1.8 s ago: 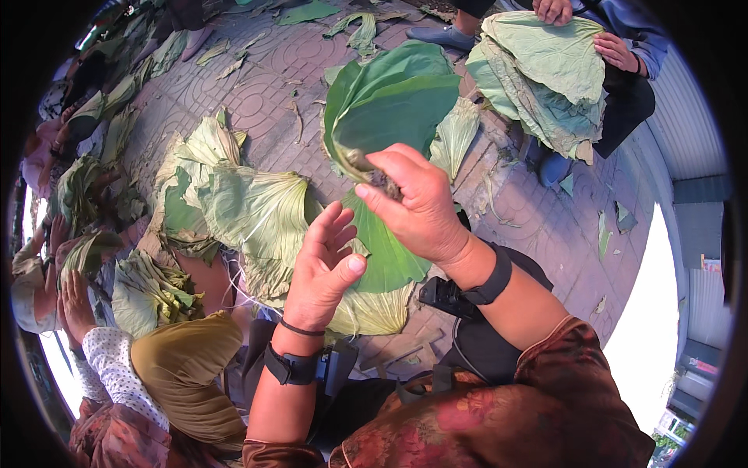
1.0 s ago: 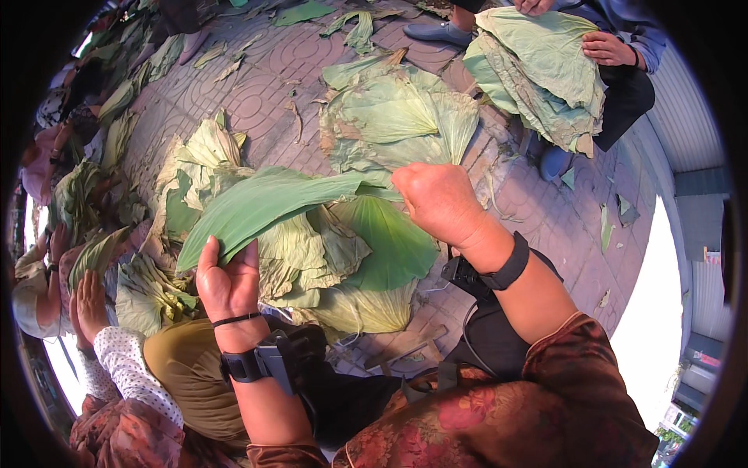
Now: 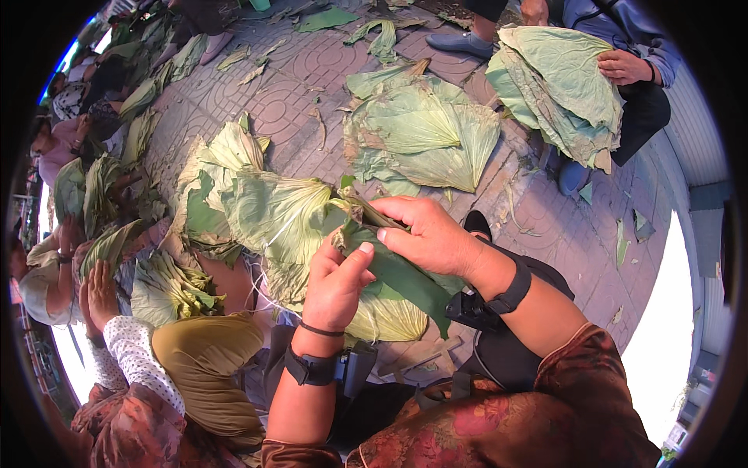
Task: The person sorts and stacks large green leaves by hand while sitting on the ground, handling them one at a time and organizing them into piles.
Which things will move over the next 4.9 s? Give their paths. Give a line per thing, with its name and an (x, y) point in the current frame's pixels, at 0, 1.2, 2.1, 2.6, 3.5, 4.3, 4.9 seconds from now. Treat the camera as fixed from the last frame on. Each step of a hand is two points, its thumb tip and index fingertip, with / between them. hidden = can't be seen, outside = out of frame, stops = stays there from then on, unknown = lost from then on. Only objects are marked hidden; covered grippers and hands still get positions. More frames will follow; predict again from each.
large green lotus leaf: (392, 260) (363, 272) (359, 259) (348, 255) (343, 252) (363, 258) (345, 253)
left hand: (390, 263)/(383, 234) (400, 286)/(336, 214) (351, 274)/(352, 254) (325, 269)/(326, 250) (321, 260)/(321, 244) (361, 275)/(356, 256) (318, 262)/(317, 245)
right hand: (397, 253)/(380, 222) (420, 286)/(398, 281) (446, 247)/(438, 235) (451, 229)/(455, 225) (460, 197)/(464, 199) (431, 269)/(403, 208) (450, 238)/(446, 232)

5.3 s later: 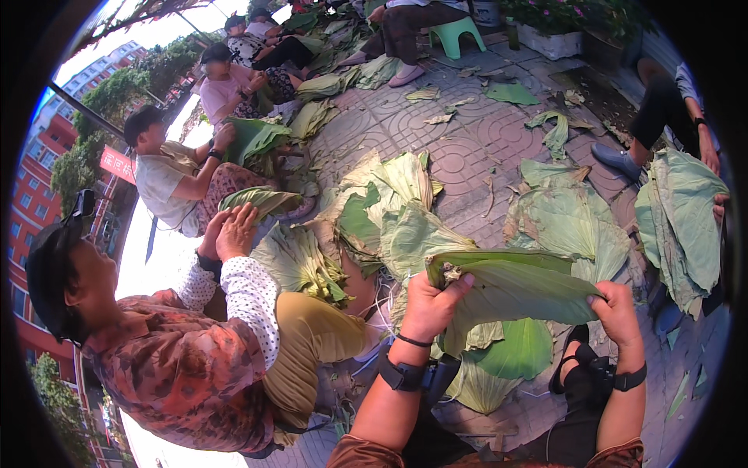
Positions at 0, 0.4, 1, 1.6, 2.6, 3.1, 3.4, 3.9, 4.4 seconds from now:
large green lotus leaf: (508, 290) (496, 283) (477, 253) (523, 294) (532, 333) (555, 312) (564, 307) (564, 318) (572, 324)
left hand: (486, 286)/(486, 274) (469, 278)/(468, 267) (434, 266)/(443, 263) (516, 286)/(515, 272) (544, 348)/(540, 332) (500, 329)/(496, 321) (489, 307)/(487, 304) (522, 328)/(519, 302) (537, 346)/(531, 335)
right hand: (604, 313)/(605, 314) (613, 298)/(612, 304) (617, 288)/(616, 290) (574, 318)/(576, 293) (547, 357)/(547, 331) (608, 311)/(611, 289) (631, 298)/(629, 272) (610, 321)/(610, 288) (612, 326)/(610, 297)

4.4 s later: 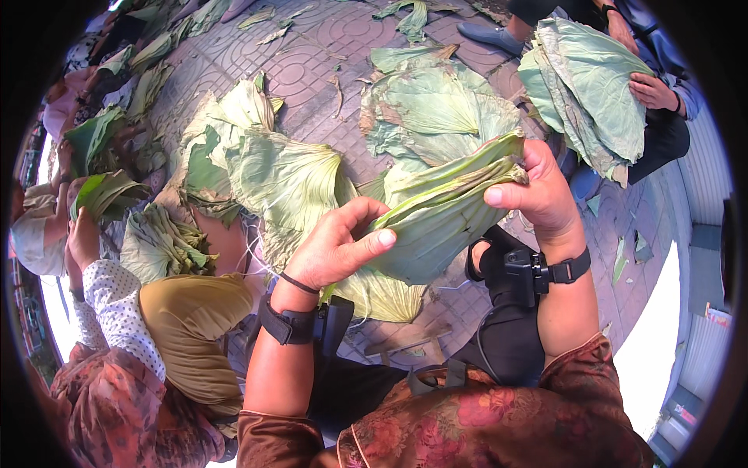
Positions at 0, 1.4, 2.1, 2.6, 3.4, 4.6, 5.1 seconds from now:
large green lotus leaf: (446, 213) (427, 183) (427, 174) (443, 176) (407, 211) (404, 198) (391, 201)
left hand: (410, 250)/(400, 238) (310, 215)/(306, 205) (276, 189)/(283, 200) (251, 190)/(264, 192) (319, 179)/(336, 184) (285, 185)/(294, 188) (276, 190)/(275, 188)
right hand: (507, 206)/(492, 167) (522, 155)/(512, 121) (546, 128)/(540, 109) (541, 126)/(534, 106) (586, 193)/(553, 136) (573, 161)/(545, 115) (561, 157)/(534, 114)

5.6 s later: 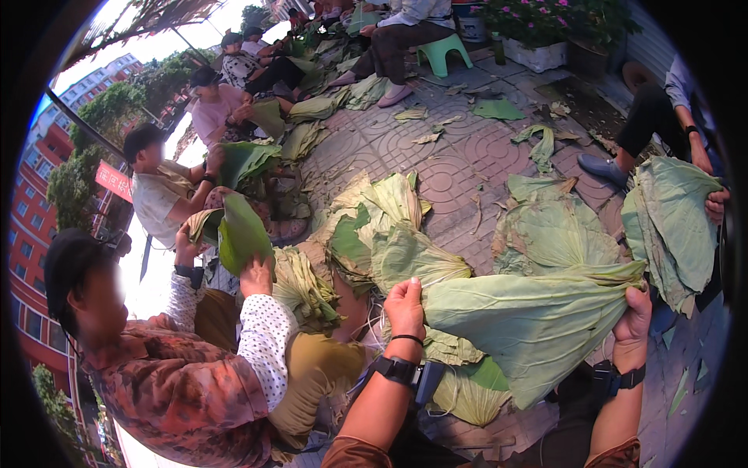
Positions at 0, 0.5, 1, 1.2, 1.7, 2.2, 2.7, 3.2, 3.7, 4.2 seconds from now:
large green lotus leaf: (532, 323) (535, 328) (560, 313) (572, 318) (544, 330) (540, 312) (544, 312) (545, 311) (549, 306) (542, 315)
left hand: (430, 282)/(432, 286) (425, 286)/(431, 295) (428, 295)/(431, 298) (473, 304)/(469, 307) (486, 310)/(502, 316) (461, 294)/(463, 303) (466, 295)/(464, 301) (460, 296)/(460, 304) (478, 306)/(481, 303) (463, 301)/(463, 302)
right hand: (644, 304)/(634, 269) (645, 307)/(634, 274) (660, 297)/(647, 270) (650, 301)/(637, 271) (650, 306)/(629, 272) (650, 293)/(638, 265) (658, 285)/(645, 265) (660, 286)/(645, 267) (660, 293)/(646, 267) (653, 286)/(640, 265)

